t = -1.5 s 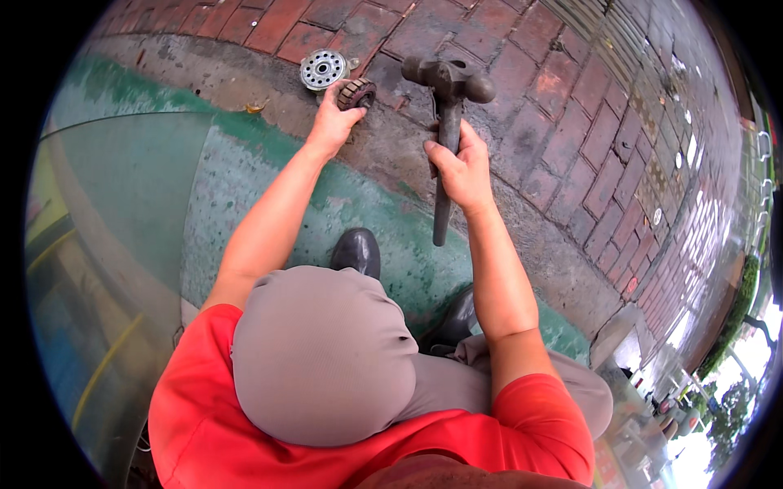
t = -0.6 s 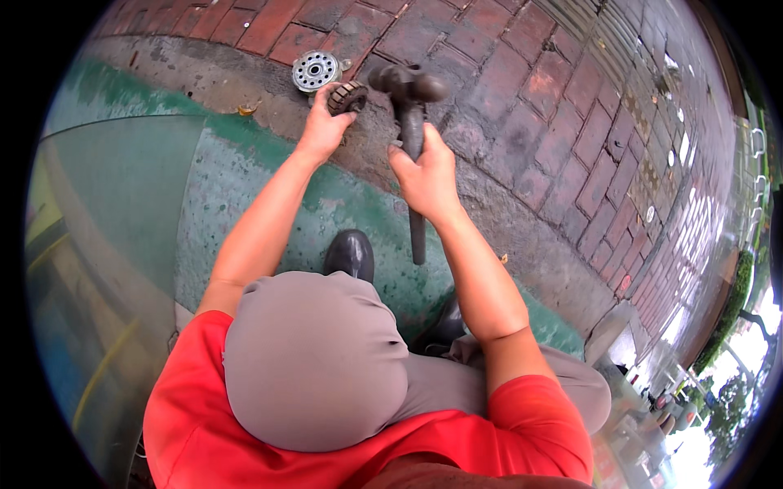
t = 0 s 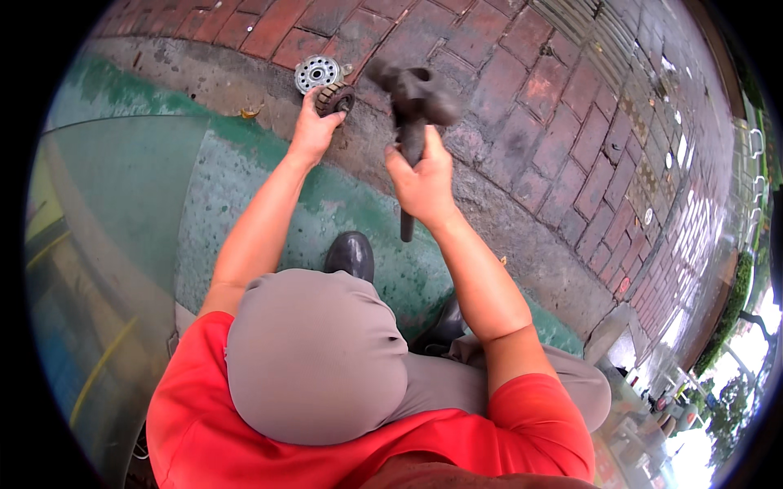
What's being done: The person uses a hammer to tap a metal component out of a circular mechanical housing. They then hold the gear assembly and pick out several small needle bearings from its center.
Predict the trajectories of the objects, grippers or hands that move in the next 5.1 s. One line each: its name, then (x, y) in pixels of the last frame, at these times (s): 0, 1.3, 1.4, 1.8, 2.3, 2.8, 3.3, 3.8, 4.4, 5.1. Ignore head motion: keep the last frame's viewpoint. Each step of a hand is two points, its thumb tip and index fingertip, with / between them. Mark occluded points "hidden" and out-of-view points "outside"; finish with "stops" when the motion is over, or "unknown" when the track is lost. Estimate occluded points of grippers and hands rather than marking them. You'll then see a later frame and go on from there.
ball-peen hammer: (412, 127) (447, 144) (446, 143) (455, 154) (455, 154) (455, 154) (455, 154) (455, 154) (455, 154) (450, 149)
dark gear-like motor rotor: (334, 100) (366, 128) (368, 128) (385, 134) (381, 140) (386, 146) (379, 146) (375, 148) (384, 149) (369, 134)
left hand: (342, 114)/(328, 87) (365, 140)/(364, 112) (367, 141)/(366, 112) (382, 153)/(385, 124) (378, 157)/(382, 127) (373, 162)/(381, 133) (373, 164)/(377, 134) (372, 165)/(376, 136) (374, 163)/(379, 135) (373, 146)/(371, 119)
right hand: (387, 155)/(399, 139) (438, 159)/(453, 153) (436, 156)/(452, 150) (399, 142)/(404, 121) (397, 146)/(399, 132) (399, 154)/(396, 141) (408, 152)/(399, 136) (393, 152)/(397, 140) (411, 144)/(405, 135) (440, 163)/(456, 158)

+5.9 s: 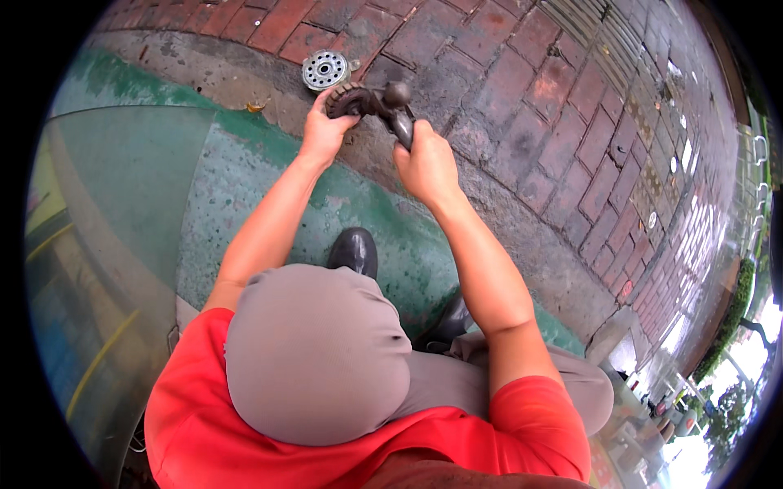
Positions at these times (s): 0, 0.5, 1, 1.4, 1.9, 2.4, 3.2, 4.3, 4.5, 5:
ball-peen hammer: (401, 123) (400, 126) (466, 138) (463, 134) (463, 134) (463, 134) (452, 143) (403, 127) (430, 126) (436, 130)
dark gear-like motor rotor: (349, 101) (340, 110) (365, 121) (385, 125) (399, 125) (390, 128) (357, 123) (352, 113) (336, 124) (332, 116)
left hand: (358, 114)/(342, 87) (349, 125)/(338, 96) (350, 133)/(346, 89) (365, 133)/(378, 97) (375, 135)/(383, 109) (389, 140)/(391, 115) (348, 119)/(359, 104) (337, 99)/(355, 91) (319, 109)/(338, 101) (313, 101)/(330, 94)
right hand: (400, 143)/(417, 138) (399, 144)/(415, 136) (463, 157)/(471, 154) (424, 122)/(421, 128) (414, 134)/(412, 113) (408, 139)/(407, 124) (439, 152)/(449, 154) (398, 144)/(417, 141) (410, 141)/(427, 137) (417, 143)/(434, 146)

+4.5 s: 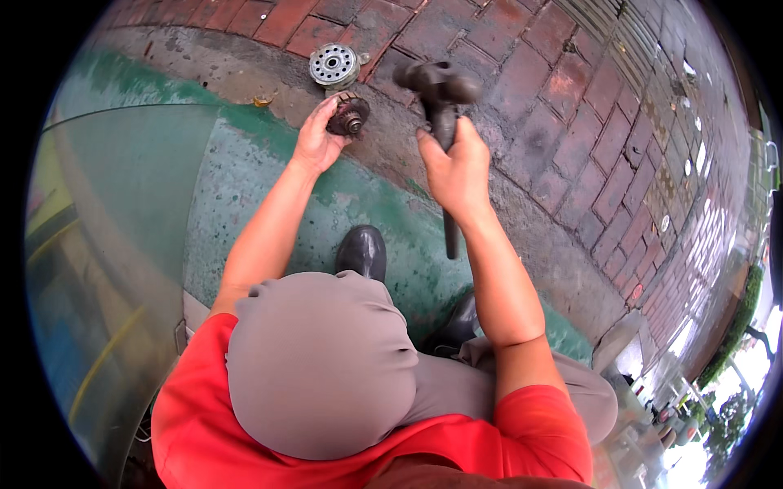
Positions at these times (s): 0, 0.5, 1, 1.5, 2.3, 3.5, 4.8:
ball-peen hammer: (443, 121) (450, 125) (443, 122) (476, 143) (487, 155) stops
dark gear-like motor rotor: (347, 116) (343, 108) (353, 111) (372, 112) (393, 123) (395, 127) (391, 153)
left hand: (329, 101)/(349, 93) (323, 93)/(341, 85) (336, 98)/(354, 90) (370, 114)/(375, 92) (400, 139)/(403, 109) (391, 126)/(401, 107) (388, 142)/(398, 133)
right hand: (423, 136)/(441, 132) (431, 138)/(448, 141) (427, 131)/(446, 132) (469, 147)/(486, 143) (417, 125)/(417, 115) (419, 125)/(423, 113) (438, 130)/(438, 116)

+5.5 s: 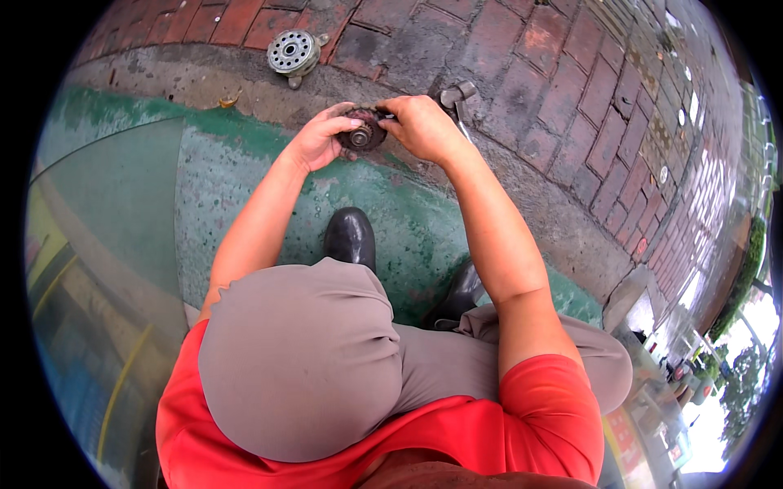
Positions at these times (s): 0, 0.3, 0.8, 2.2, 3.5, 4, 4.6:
left hand: (352, 119)/(359, 106) (360, 121)/(364, 109) (364, 116)/(372, 110) (355, 116)/(369, 121) (368, 128)/(369, 111) (342, 112)/(354, 105) (343, 108)/(361, 107)
right hand: (383, 125)/(383, 113) (386, 125)/(390, 119) (417, 101)/(414, 85) (389, 124)/(381, 105) (385, 121)/(379, 108) (385, 122)/(376, 107) (376, 116)/(380, 108)

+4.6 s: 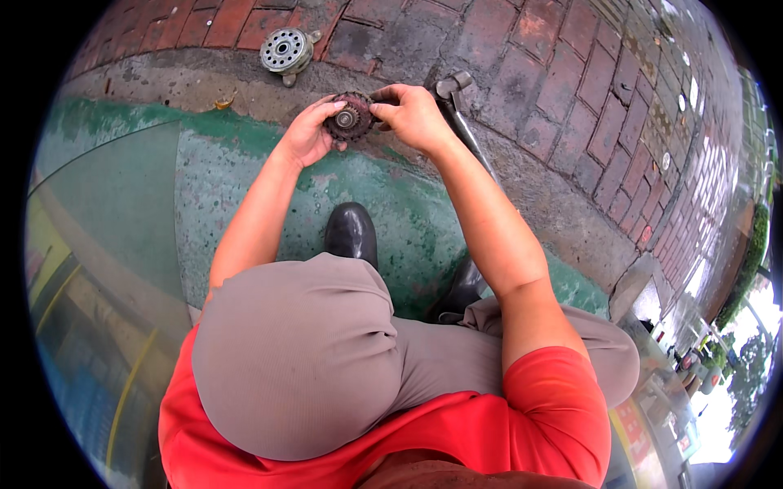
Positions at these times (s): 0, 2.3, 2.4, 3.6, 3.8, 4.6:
dark gear-like motor rotor: (349, 116) (349, 100) (349, 100) (342, 101) (341, 103) (348, 107)
left hand: (338, 103)/(356, 101) (343, 108)/(349, 88) (342, 108)/(348, 87) (333, 108)/(345, 86) (333, 104)/(347, 89) (346, 108)/(351, 94)

